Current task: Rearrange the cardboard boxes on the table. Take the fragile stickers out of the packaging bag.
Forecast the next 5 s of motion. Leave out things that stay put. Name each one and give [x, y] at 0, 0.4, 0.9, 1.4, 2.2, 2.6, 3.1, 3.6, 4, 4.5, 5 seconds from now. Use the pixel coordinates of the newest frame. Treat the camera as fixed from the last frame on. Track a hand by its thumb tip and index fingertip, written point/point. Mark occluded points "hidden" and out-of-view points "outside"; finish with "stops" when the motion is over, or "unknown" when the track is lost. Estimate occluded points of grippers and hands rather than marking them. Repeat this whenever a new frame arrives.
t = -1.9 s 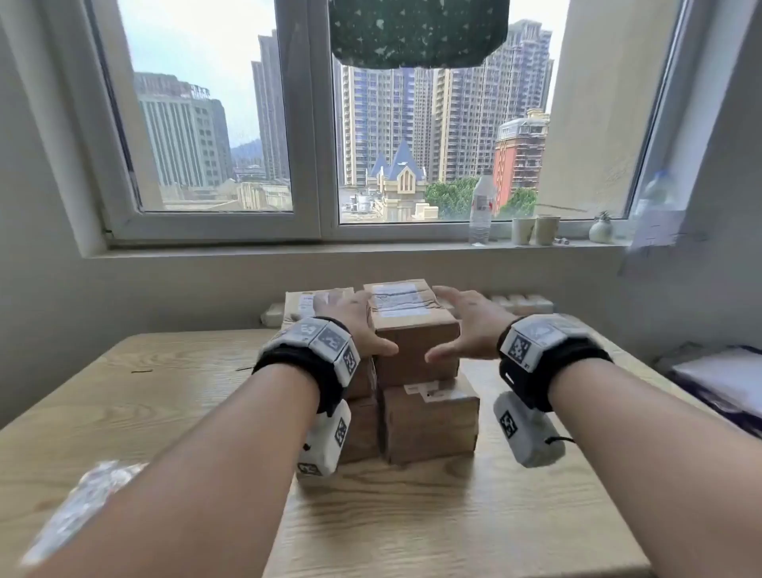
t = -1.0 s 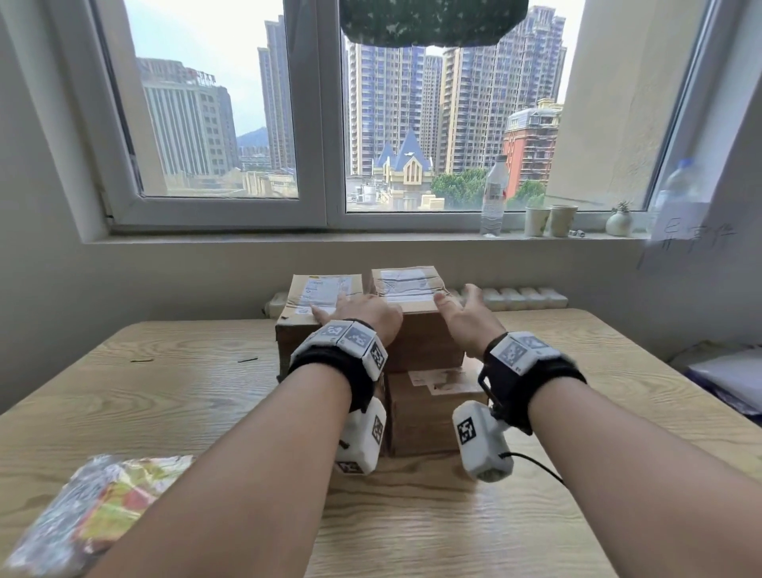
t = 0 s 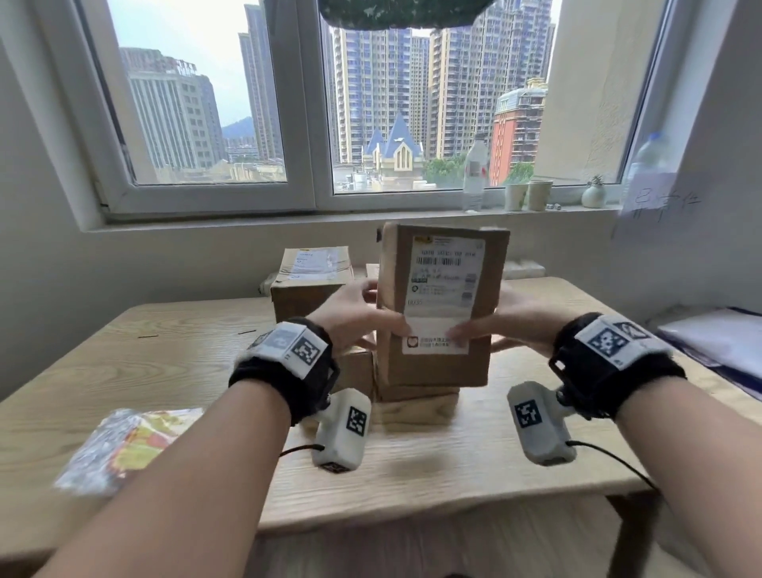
cardboard box with yellow-marked shipping label: [438, 306] [417, 369] [416, 363] [420, 355] stops
clear plastic bag of fragile stickers: [129, 447] [129, 447] [129, 447] [129, 447] [180, 440] [195, 422] [204, 391] [190, 360] [166, 365] [177, 390] [217, 425]
left hand: [409, 330]/[402, 299] [389, 402]/[387, 358] [389, 394]/[370, 344] [339, 354]/[349, 353] [177, 435]/[149, 410] [187, 419]/[154, 396] [208, 398]/[220, 382] [201, 369]/[206, 361] [171, 365]/[163, 374] [169, 387]/[168, 405] [215, 399]/[182, 422]
right hand: [450, 340]/[446, 300] [445, 402]/[431, 365] [438, 376]/[430, 344] [392, 267]/[389, 256] [212, 432]/[231, 410] [229, 425]/[261, 372] [246, 375]/[245, 363] [229, 336]/[235, 339] [254, 400]/[254, 387] [272, 389]/[274, 391] [297, 366]/[309, 361]

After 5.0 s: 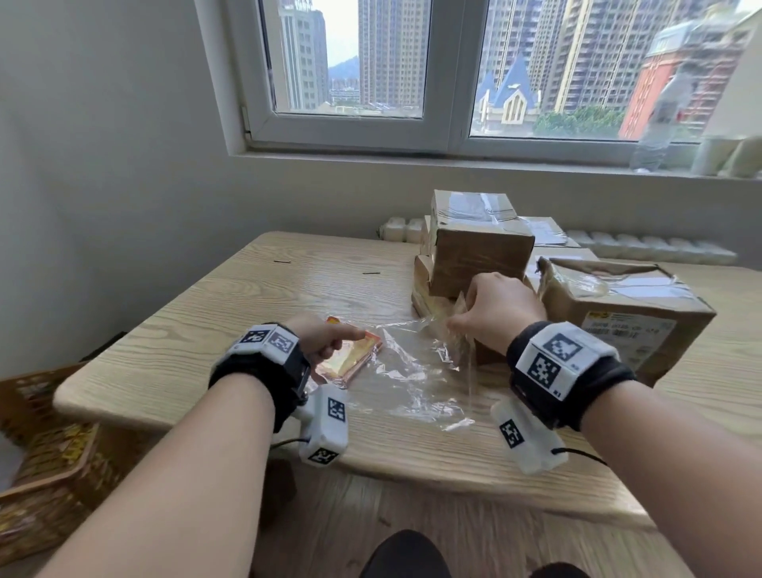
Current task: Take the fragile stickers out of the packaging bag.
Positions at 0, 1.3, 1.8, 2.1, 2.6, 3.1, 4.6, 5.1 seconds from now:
clear plastic bag of fragile stickers: [387, 364] [354, 357] [354, 357] [351, 355] [356, 358] [354, 360] [363, 362] [369, 361]
red and yellow fragile sticker: hidden hidden hidden hidden hidden hidden [368, 363] [435, 282]
left hand: [365, 335]/[337, 350] [341, 366]/[324, 358] [315, 347]/[309, 351] unknown
right hand: [452, 318]/[467, 316] [355, 363]/[387, 360] [378, 348]/[385, 358] [369, 347]/[369, 345] [387, 343]/[388, 347] [364, 353]/[379, 351] [398, 325]/[399, 323] [455, 255]/[442, 254]

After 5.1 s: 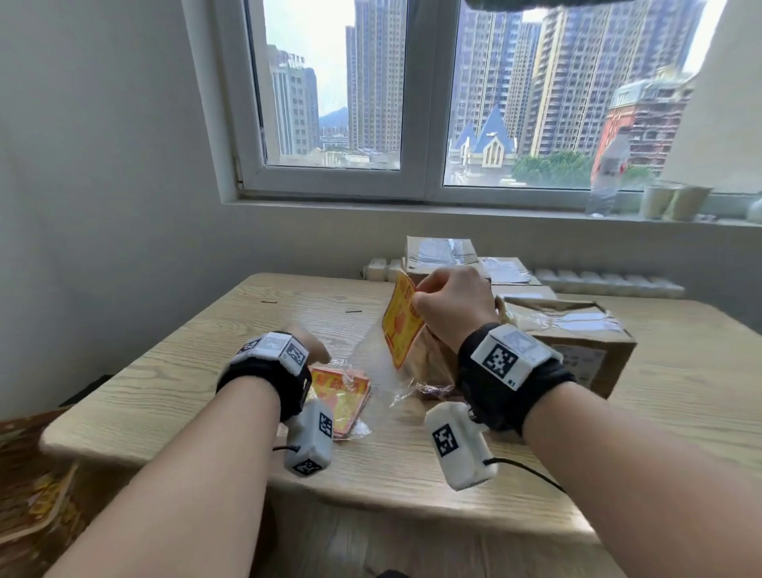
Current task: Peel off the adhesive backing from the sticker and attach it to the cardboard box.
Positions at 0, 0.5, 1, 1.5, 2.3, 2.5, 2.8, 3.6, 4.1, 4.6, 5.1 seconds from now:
clear plastic bag of fragile stickers: [345, 393] [360, 400] stops
red and yellow fragile sticker: [402, 319] [464, 227] [483, 244] [468, 260] [496, 239] [503, 239] [519, 226] [488, 221] [514, 224] [562, 257] [574, 272]
white sticker backing paper: hidden hidden hidden hidden [486, 231] [469, 239] [416, 258] [341, 335] [347, 338] [355, 341] [364, 346]
left hand: [332, 359]/[316, 364] [420, 256]/[422, 262] [431, 270]/[441, 265] [450, 238]/[456, 235] [438, 226]/[446, 228] [417, 227]/[417, 224] [356, 249]/[363, 244] [323, 322]/[318, 309] [479, 208]/[459, 231] [540, 284]/[525, 256] [537, 282]/[551, 264]
right hand: [419, 295]/[407, 295] [497, 248]/[502, 246] [503, 261]/[512, 254] [479, 226]/[495, 215] [520, 221]/[520, 225] [535, 218]/[533, 224] [557, 213]/[558, 213] [524, 224]/[521, 222] [557, 219]/[560, 220] [589, 265]/[592, 250] [604, 277]/[602, 261]

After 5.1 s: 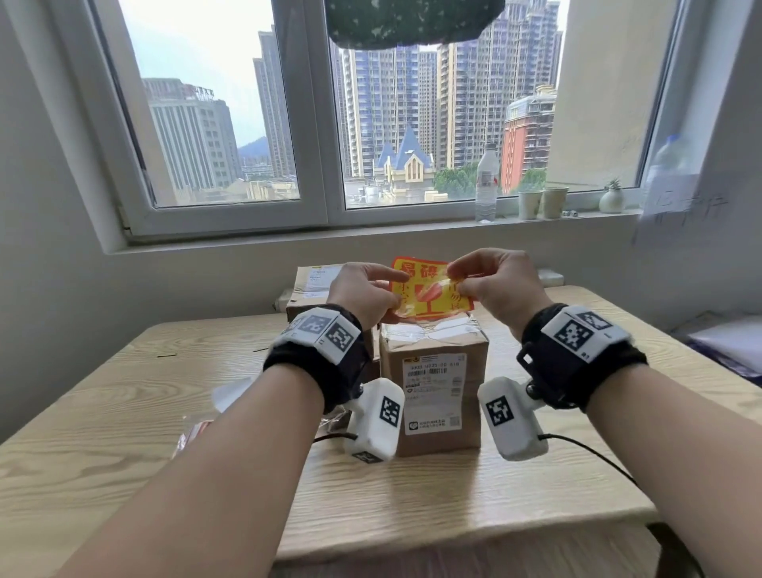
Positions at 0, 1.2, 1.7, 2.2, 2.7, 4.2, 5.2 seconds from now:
cardboard box with yellow-marked shipping label: [433, 385] [433, 385] [433, 385] [433, 385] [433, 385] [433, 385] [468, 352]
red and yellow fragile sticker: [430, 287] [429, 270] [430, 304] [428, 317] [428, 323] [425, 321] [501, 250]
left hand: [401, 300]/[411, 282] [400, 281]/[396, 281] [402, 298]/[390, 294] [400, 312]/[401, 310] [403, 316]/[398, 314] [431, 334]/[405, 315] [457, 332]/[410, 283]
right hand: [456, 288]/[447, 274] [463, 265]/[459, 257] [461, 299]/[459, 292] [452, 308]/[449, 304] [452, 309]/[446, 305] [440, 325]/[442, 306] [468, 329]/[482, 296]

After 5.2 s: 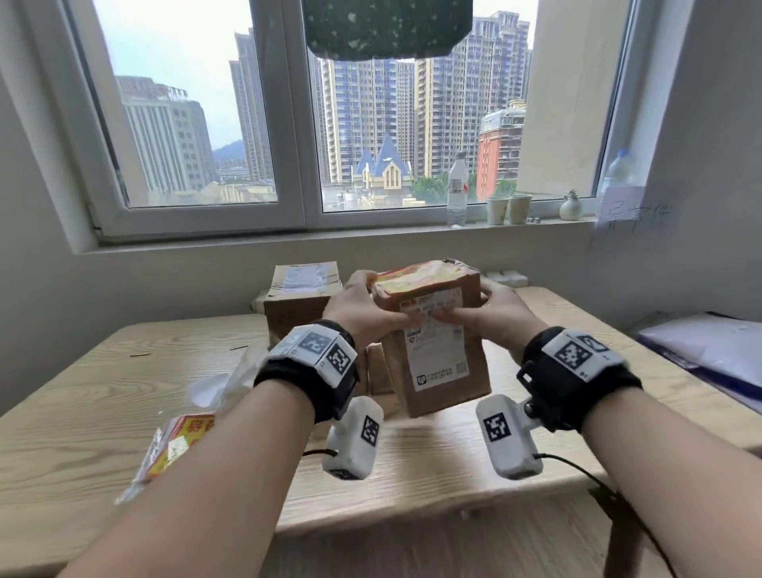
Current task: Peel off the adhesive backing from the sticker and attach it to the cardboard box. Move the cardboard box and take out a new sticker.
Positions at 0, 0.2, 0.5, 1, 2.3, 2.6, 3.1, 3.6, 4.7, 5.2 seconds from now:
cardboard box with yellow-marked shipping label: [432, 337] [468, 296] [490, 272] [468, 278] [461, 275] stops
cardboard box with torn shipping label: [379, 369] [379, 369] [379, 369] [379, 369] [406, 328] [408, 329] [419, 324] [438, 330] [428, 343] [428, 343]
left hand: [422, 320]/[381, 277] [463, 290]/[409, 242] [474, 273]/[455, 250] [448, 286]/[448, 275] [397, 315]/[385, 314] [391, 323]/[375, 320] [410, 325]/[374, 311] [422, 336]/[391, 306] [330, 324]/[344, 321] [184, 395]/[197, 390]
right hand: [433, 317]/[446, 289] [470, 281]/[491, 255] [503, 273]/[522, 248] [480, 281]/[490, 269] [422, 324]/[428, 336] [431, 331]/[432, 335] [453, 375]/[451, 341] [452, 341]/[455, 316] [378, 274]/[365, 270] [260, 385]/[247, 394]

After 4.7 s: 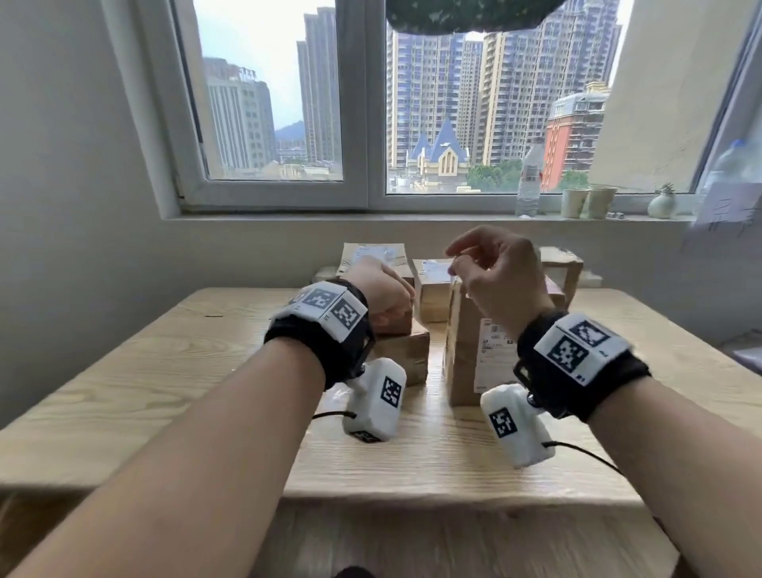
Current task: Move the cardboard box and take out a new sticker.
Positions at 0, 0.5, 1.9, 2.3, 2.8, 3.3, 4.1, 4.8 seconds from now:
clear plastic bag of fragile stickers: [273, 393] [273, 393] [272, 406] [269, 406] [270, 402] [271, 402] [268, 415] [264, 411]
red and yellow fragile sticker: hidden hidden hidden hidden [275, 403] [276, 404] [289, 389] [321, 293]
left hand: [401, 305]/[416, 303] [256, 357]/[268, 354] [245, 406]/[254, 381] [250, 409]/[254, 380] [247, 410]/[251, 379] [245, 412]/[252, 380] [246, 412]/[244, 384] [264, 290]/[275, 308]
right hand: [459, 257]/[447, 252] [326, 357]/[313, 364] [294, 385]/[290, 385] [291, 383]/[290, 388] [294, 383]/[291, 382] [296, 380]/[298, 374] [311, 356]/[310, 368] [358, 278]/[353, 283]

